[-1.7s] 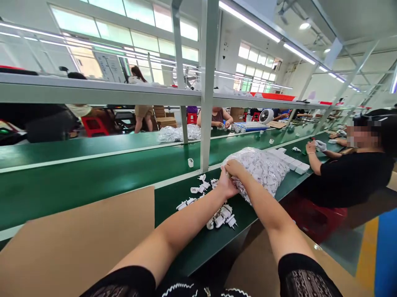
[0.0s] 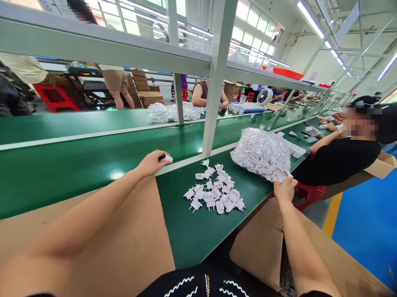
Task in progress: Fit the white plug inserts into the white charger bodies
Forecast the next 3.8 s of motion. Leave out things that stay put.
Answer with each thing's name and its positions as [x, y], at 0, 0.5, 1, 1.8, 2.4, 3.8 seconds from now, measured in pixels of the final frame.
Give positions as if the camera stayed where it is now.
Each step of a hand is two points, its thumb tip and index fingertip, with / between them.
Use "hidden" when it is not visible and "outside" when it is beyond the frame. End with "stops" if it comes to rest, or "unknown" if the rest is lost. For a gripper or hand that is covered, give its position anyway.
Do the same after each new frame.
white charger body: [166, 158] [149, 207] [147, 207] [145, 206] [145, 205] [136, 214]
white plug insert: hidden hidden hidden [152, 201] [128, 206] [108, 219]
left hand: [171, 160]/[170, 157] [155, 209]/[157, 203] [158, 209]/[157, 205] [155, 209]/[156, 200] [154, 215]/[158, 198] [155, 211]/[153, 212]
right hand: [275, 179]/[284, 177] [271, 189]/[275, 188] [238, 191]/[241, 180] [173, 200]/[177, 187] [158, 198]/[165, 190] [160, 200]/[154, 203]

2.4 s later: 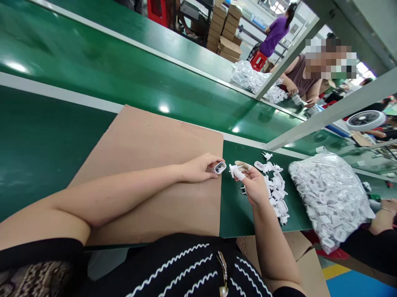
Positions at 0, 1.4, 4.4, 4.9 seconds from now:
white charger body: [220, 167] [218, 171] [66, 60] [66, 60]
white plug insert: [236, 172] [221, 170] [51, 46] [51, 46]
left hand: [218, 178]/[224, 165] [220, 176]/[216, 174] [255, 144]/[275, 128] [306, 196]/[313, 197]
right hand: [235, 170]/[235, 163] [229, 170]/[222, 169] [309, 289]/[304, 278] [303, 208]/[301, 206]

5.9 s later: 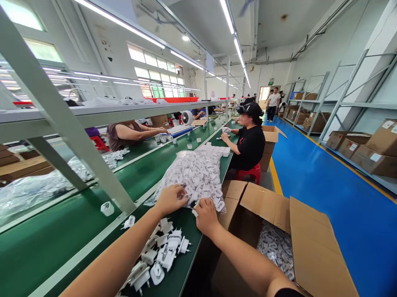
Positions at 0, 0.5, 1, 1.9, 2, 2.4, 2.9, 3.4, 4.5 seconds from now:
white charger body: [107, 209] [107, 209] [107, 209] [107, 209] [73, 231] outside hidden outside hidden
left hand: [187, 196]/[184, 195] [191, 199]/[191, 187] [174, 178]/[177, 180] [24, 247]/[7, 248] unknown
right hand: [199, 212]/[196, 212] [202, 208]/[199, 211] [206, 209]/[202, 215] [188, 228]/[200, 223] [183, 229]/[192, 225] [149, 247]/[148, 255] [85, 271]/[74, 268] outside outside

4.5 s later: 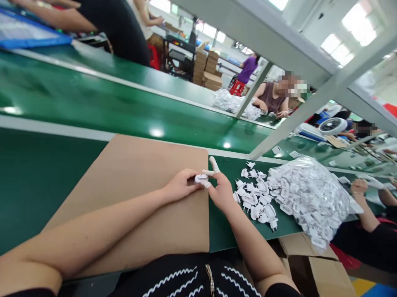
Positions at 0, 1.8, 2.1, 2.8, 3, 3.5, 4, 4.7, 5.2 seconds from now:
clear bag of white plug inserts: [310, 196] [297, 198] [305, 200] [312, 199] stops
white charger body: [200, 180] [157, 124] stops
white plug insert: [202, 177] [156, 118] stops
white charger body: hidden [260, 147] [260, 147] [260, 147] [260, 147] [260, 147] [260, 147] [216, 177] [209, 178]
white plug insert: hidden hidden hidden [242, 169] [230, 166] [201, 188] [201, 191] [230, 174] [221, 178]
right hand: [209, 180]/[203, 170] [336, 223]/[338, 230] [345, 229]/[356, 238] [245, 169]/[244, 165] [233, 174]/[228, 165] [202, 192]/[202, 187] [201, 199]/[203, 191] [233, 173]/[230, 170] [220, 176]/[223, 168]

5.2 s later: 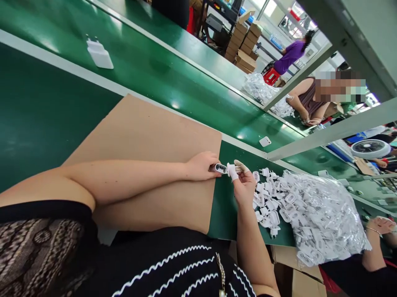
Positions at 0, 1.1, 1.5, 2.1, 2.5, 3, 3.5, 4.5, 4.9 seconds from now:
white charger body: [220, 168] [212, 165] [214, 163] [210, 160] [205, 160] [206, 161] [208, 161] [211, 158] [175, 93]
white plug insert: [231, 171] [216, 161] [222, 160] [207, 156] [200, 156] [207, 159] [208, 158] [213, 157] [176, 86]
left hand: [221, 176]/[220, 170] [215, 178]/[217, 166] [213, 176]/[224, 161] [218, 170]/[219, 168] [217, 170]/[215, 169] [217, 171]/[214, 170] [218, 171]/[215, 170] [216, 158]/[213, 155] [180, 98]/[174, 90]
right hand: [231, 169]/[235, 161] [233, 166]/[231, 163] [228, 168]/[235, 159] [227, 166]/[223, 159] [224, 163]/[216, 161] [223, 164]/[217, 164] [228, 164]/[221, 163] unknown

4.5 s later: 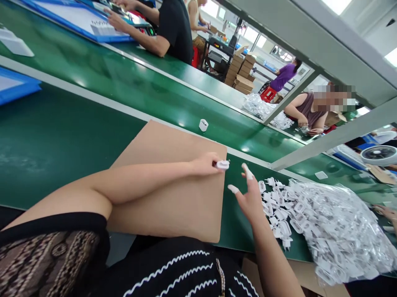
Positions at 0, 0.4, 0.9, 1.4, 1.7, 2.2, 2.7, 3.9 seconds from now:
white charger body: [221, 166] [189, 118] [181, 115] stops
white plug insert: [225, 163] [191, 113] [182, 111] stops
white charger body: [203, 125] [203, 125] [207, 129] [224, 181] [220, 179] [214, 178] [214, 178] [232, 179]
white plug insert: hidden [250, 202] [256, 193] [241, 187] [231, 181] [225, 181] [225, 181] [225, 172]
left hand: [223, 169]/[220, 167] [190, 120]/[185, 113] [204, 132]/[203, 128] [225, 190]/[227, 181] [225, 188]/[226, 184] [224, 187]/[220, 187] [223, 187]/[220, 187] [221, 175]/[222, 170]

